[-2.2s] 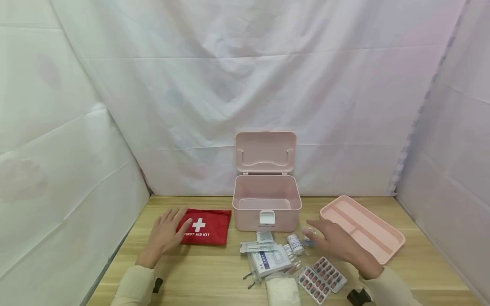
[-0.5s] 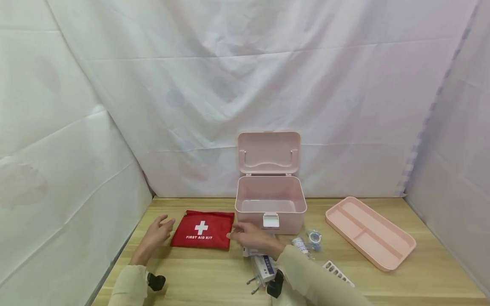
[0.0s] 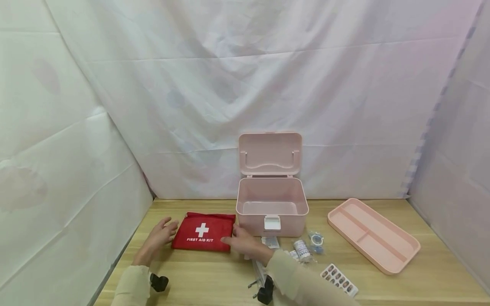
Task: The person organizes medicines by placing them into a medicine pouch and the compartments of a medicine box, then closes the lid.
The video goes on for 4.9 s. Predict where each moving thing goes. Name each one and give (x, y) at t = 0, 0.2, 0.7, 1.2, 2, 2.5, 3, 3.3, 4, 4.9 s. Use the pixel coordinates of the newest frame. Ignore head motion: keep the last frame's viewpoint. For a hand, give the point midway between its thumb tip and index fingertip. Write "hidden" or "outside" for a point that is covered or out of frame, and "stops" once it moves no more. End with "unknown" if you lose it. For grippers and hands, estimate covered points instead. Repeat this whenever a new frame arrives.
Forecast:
red first aid pouch: (204, 231) (203, 231) (200, 235) (200, 240) (203, 243) (205, 244) (205, 246) (202, 246) (206, 242) (212, 240)
left hand: (172, 221) (174, 221) (176, 227) (175, 233) (177, 226) (186, 231) (188, 244) (190, 245) (193, 243) (199, 239)
right hand: (224, 233) (223, 233) (223, 238) (225, 237) (230, 238) (232, 240) (222, 238) (207, 252) (201, 261) (205, 265)

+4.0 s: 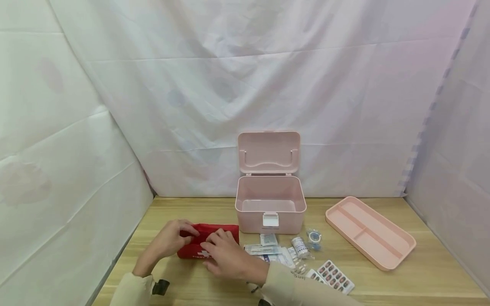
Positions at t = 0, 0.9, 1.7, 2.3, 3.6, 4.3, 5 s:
red first aid pouch: (205, 238) (211, 236) (214, 238) stops
teal and white adhesive bandage packet: (263, 249) (263, 249) (263, 249) (263, 249) (263, 249) (265, 243) (266, 236)
left hand: (193, 240) (199, 235) stops
right hand: (200, 257) (205, 260) (226, 243) (272, 239) (273, 250) (275, 243) (275, 237)

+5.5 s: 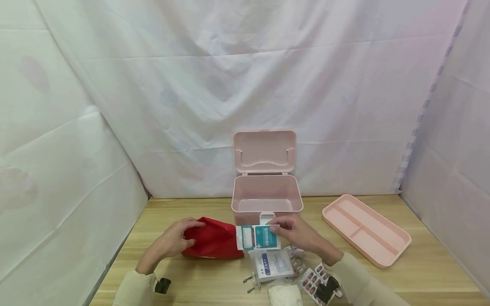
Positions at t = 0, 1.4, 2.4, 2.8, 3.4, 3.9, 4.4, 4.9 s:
teal and white adhesive bandage packet: (258, 237) (213, 224) (207, 230) (204, 233) (201, 232) (198, 234) (196, 237) (198, 243)
right hand: (269, 231) (222, 219) (216, 230) (212, 236) (213, 239) (210, 241) (210, 245) (210, 247)

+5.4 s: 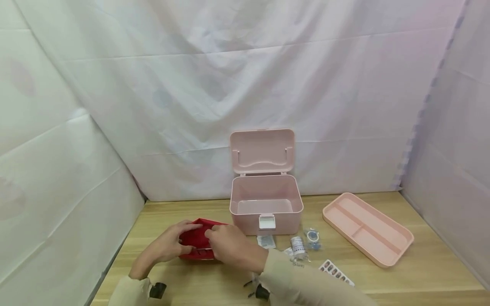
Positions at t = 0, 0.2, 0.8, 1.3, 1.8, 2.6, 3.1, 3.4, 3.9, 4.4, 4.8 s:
right hand: (209, 243) (210, 240) (233, 236) (257, 237) (276, 237) (291, 234) (299, 237) (300, 238) (296, 244) stops

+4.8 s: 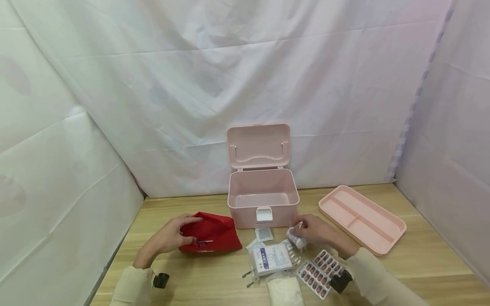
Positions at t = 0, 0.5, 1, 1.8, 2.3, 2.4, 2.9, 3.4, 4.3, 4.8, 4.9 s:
wrapped white gauze roll: (296, 238) (290, 244) (280, 242) (260, 233) (238, 223) (233, 222) (217, 221) (210, 222) (204, 224) (199, 222) (199, 223)
right hand: (291, 232) (284, 239) (274, 236) (254, 227) (230, 217) (225, 216) (208, 214) (202, 216) (197, 221) stops

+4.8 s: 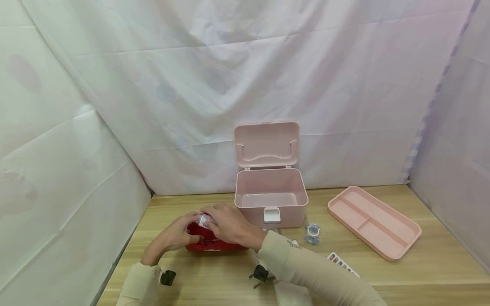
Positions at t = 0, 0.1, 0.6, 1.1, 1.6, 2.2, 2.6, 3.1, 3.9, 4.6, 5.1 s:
wrapped white gauze roll: (205, 222) (205, 223) (205, 234) (207, 238) (208, 240) (212, 242) stops
right hand: (201, 219) (202, 222) (207, 236) (209, 241) (209, 243) (215, 239) (237, 240) (267, 243) (286, 236) (276, 242) (271, 243)

